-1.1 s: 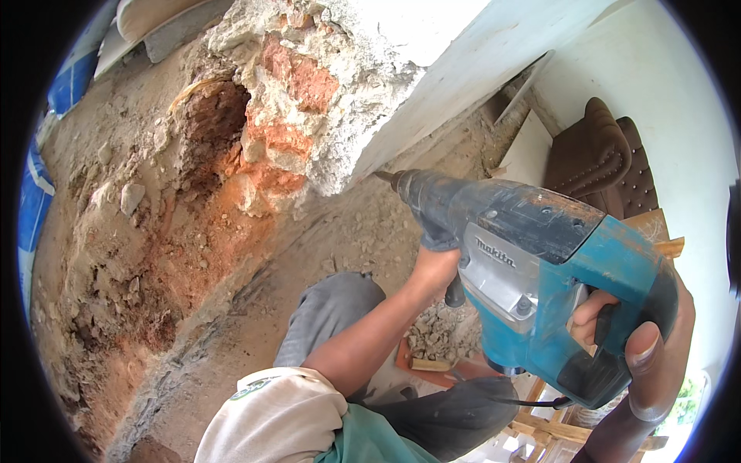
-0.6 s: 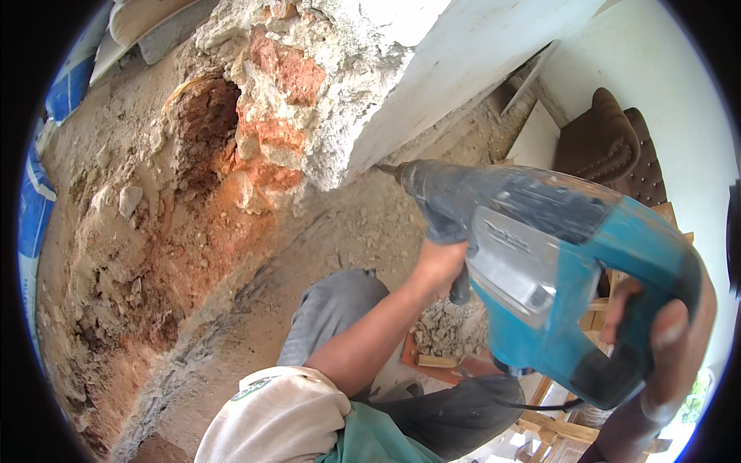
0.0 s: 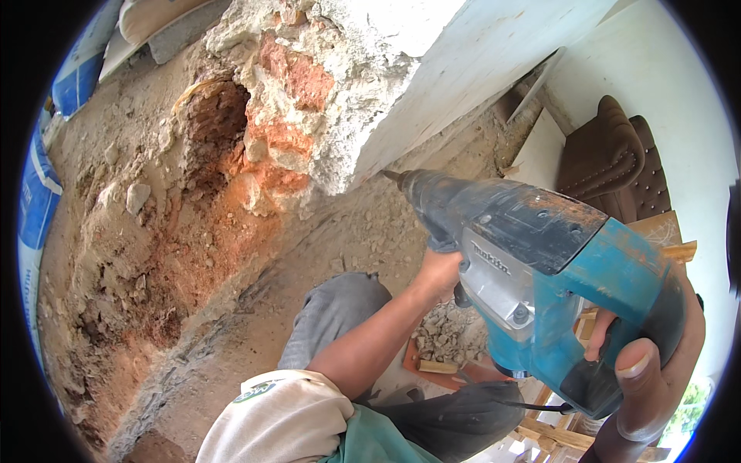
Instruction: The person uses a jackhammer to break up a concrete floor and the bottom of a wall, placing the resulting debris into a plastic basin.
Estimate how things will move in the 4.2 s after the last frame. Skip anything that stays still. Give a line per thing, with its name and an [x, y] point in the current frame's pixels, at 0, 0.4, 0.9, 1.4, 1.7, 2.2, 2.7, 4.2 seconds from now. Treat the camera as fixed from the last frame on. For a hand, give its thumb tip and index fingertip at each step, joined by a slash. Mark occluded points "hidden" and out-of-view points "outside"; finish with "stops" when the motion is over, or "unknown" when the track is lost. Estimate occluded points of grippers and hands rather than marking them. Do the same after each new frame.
teal Makita jackhammer: [523, 270] [515, 269] [493, 240] [473, 325] [438, 334] [428, 320] [424, 316] [437, 296]
left hand: [484, 246]/[480, 230] [480, 242]/[477, 228] [466, 227]/[468, 220] [442, 279]/[430, 273] [414, 285]/[403, 274] [401, 280]/[392, 265] [398, 277]/[390, 259] [410, 263]/[402, 250]
right hand: [646, 349]/[629, 262] [622, 357]/[621, 264] [537, 265]/[548, 243] [542, 374]/[515, 368] [490, 378]/[466, 375] [479, 358]/[453, 359] [474, 354]/[448, 355] [494, 332]/[476, 336]

